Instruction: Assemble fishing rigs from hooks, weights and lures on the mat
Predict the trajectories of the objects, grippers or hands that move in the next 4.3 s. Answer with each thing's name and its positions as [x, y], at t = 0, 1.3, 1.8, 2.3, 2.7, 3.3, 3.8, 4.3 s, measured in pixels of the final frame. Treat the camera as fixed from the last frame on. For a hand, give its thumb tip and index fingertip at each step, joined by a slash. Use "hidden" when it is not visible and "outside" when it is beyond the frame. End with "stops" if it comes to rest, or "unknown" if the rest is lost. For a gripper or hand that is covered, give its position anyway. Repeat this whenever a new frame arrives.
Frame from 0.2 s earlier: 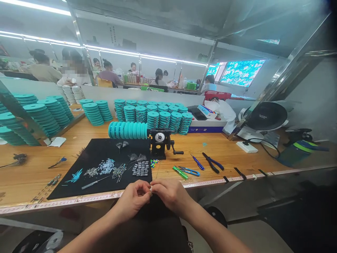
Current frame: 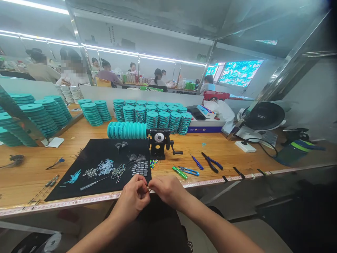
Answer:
thin fishing line rig with blue sleeve: [148, 188] [154, 192] [155, 189] [156, 181] [160, 190] [157, 184] [159, 190] [156, 188]
left hand: [148, 193]/[146, 198] [157, 188]/[149, 199] [154, 194]/[159, 197] [157, 193]/[163, 195] [157, 191]/[157, 195] [156, 194]/[163, 195] [155, 190]/[155, 197] [152, 192]/[158, 195]
right hand: [153, 187]/[151, 189] [155, 198]/[153, 197] [160, 195]/[154, 196] [153, 183]/[153, 185] [165, 189]/[166, 192] [157, 179]/[156, 182] [166, 188]/[166, 190] [160, 183]/[156, 187]

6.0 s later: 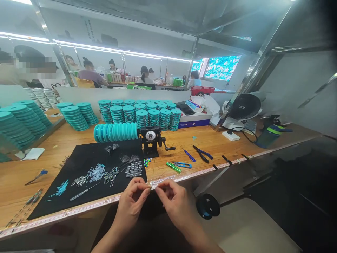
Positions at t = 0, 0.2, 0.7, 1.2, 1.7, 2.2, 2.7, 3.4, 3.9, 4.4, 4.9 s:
thin fishing line rig with blue sleeve: [152, 188] [150, 191] [148, 181] [149, 194] [146, 185] [147, 192] [145, 184] [148, 194] [146, 183] [147, 193] [145, 185]
left hand: [148, 188]/[150, 192] [148, 189]/[150, 193] [148, 190]/[153, 191] [147, 191]/[148, 196] [147, 194]/[152, 193] [145, 191]/[146, 195] [144, 193]/[152, 191] [145, 192]/[146, 197] [147, 193]/[153, 192] [145, 192]/[146, 197] [143, 194]/[150, 193]
right hand: [156, 189]/[157, 190] [154, 196]/[150, 199] [146, 180]/[147, 183] [151, 200]/[148, 200] [145, 184]/[145, 185] [150, 198]/[150, 194] [144, 179]/[144, 182] [152, 198]/[147, 202] [143, 184]/[144, 185] [148, 201]/[146, 198] [143, 182]/[143, 184]

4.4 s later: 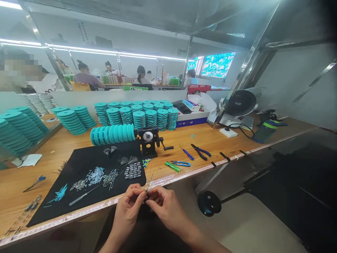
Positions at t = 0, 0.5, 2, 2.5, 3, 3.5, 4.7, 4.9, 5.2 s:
thin fishing line rig with blue sleeve: [146, 193] [144, 186] [147, 189] [145, 184] [150, 193] [151, 190] stops
left hand: [145, 192]/[146, 198] [143, 194]/[150, 193] [146, 195]/[149, 198] [147, 192]/[150, 194] [152, 191]/[150, 201] [150, 189]/[157, 187] [153, 189]/[153, 195] stops
right hand: [148, 201]/[146, 198] [143, 182]/[142, 185] [154, 192]/[149, 197] [144, 178]/[145, 179] [150, 201]/[152, 205] [156, 188]/[156, 192] [153, 193]/[155, 200] [153, 193]/[155, 200] [154, 188]/[153, 195]

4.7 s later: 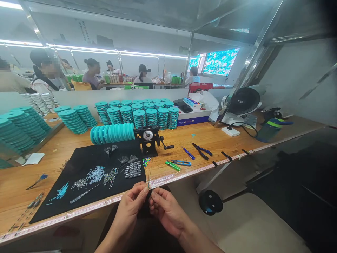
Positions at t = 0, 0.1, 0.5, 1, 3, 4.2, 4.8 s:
thin fishing line rig with blue sleeve: [149, 188] [148, 189] [148, 189] [147, 193] [144, 233] [147, 233] [143, 232]
right hand: [152, 193]/[154, 200] [152, 192]/[154, 199] [153, 188]/[152, 194] [149, 207]/[152, 203] [143, 232]/[148, 240] [150, 224]/[152, 234] [154, 211]/[153, 219]

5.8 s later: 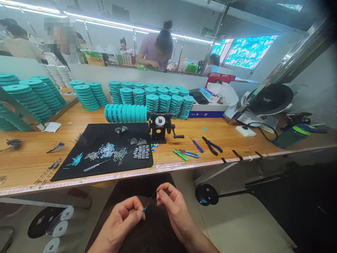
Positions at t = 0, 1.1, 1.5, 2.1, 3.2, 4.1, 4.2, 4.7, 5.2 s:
thin fishing line rig with blue sleeve: [146, 207] [149, 207] [149, 207] [151, 206] [152, 205] [153, 204] [154, 204] [156, 208] [154, 202]
left hand: [146, 209]/[140, 221] [147, 212]/[142, 224] [146, 211]/[142, 223] [149, 210]/[148, 221] [150, 209]/[149, 217] [150, 211]/[150, 216] [148, 209]/[151, 213] [153, 204]/[150, 220] [152, 206]/[151, 212]
right hand: [159, 191]/[157, 192] [161, 191]/[156, 184] [154, 196]/[153, 196] [162, 197]/[161, 203] [165, 188]/[166, 195] [166, 189]/[166, 198] [167, 191]/[167, 200] [172, 193]/[172, 200] [162, 196]/[160, 198]

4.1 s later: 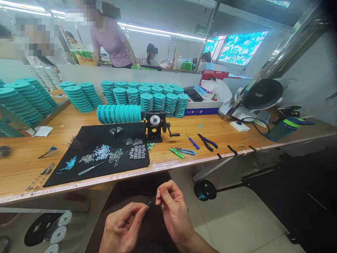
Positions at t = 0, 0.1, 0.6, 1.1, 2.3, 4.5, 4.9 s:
thin fishing line rig with blue sleeve: [150, 203] [150, 203] [152, 207] [151, 201] [154, 209] hidden [148, 206]
black pliers with dark blue handles: [207, 142] [207, 142] [207, 142] [207, 142] [207, 142] [207, 138] [174, 196]
left hand: [147, 210]/[148, 216] [145, 209]/[148, 212] [150, 203]/[147, 219] [149, 205]/[148, 211] [152, 212]/[152, 222] unknown
right hand: [162, 188]/[162, 196] [163, 190]/[163, 198] [168, 191]/[168, 198] [158, 195]/[156, 197] [158, 210]/[157, 208] [205, 139]/[206, 143] [177, 195]/[178, 203]

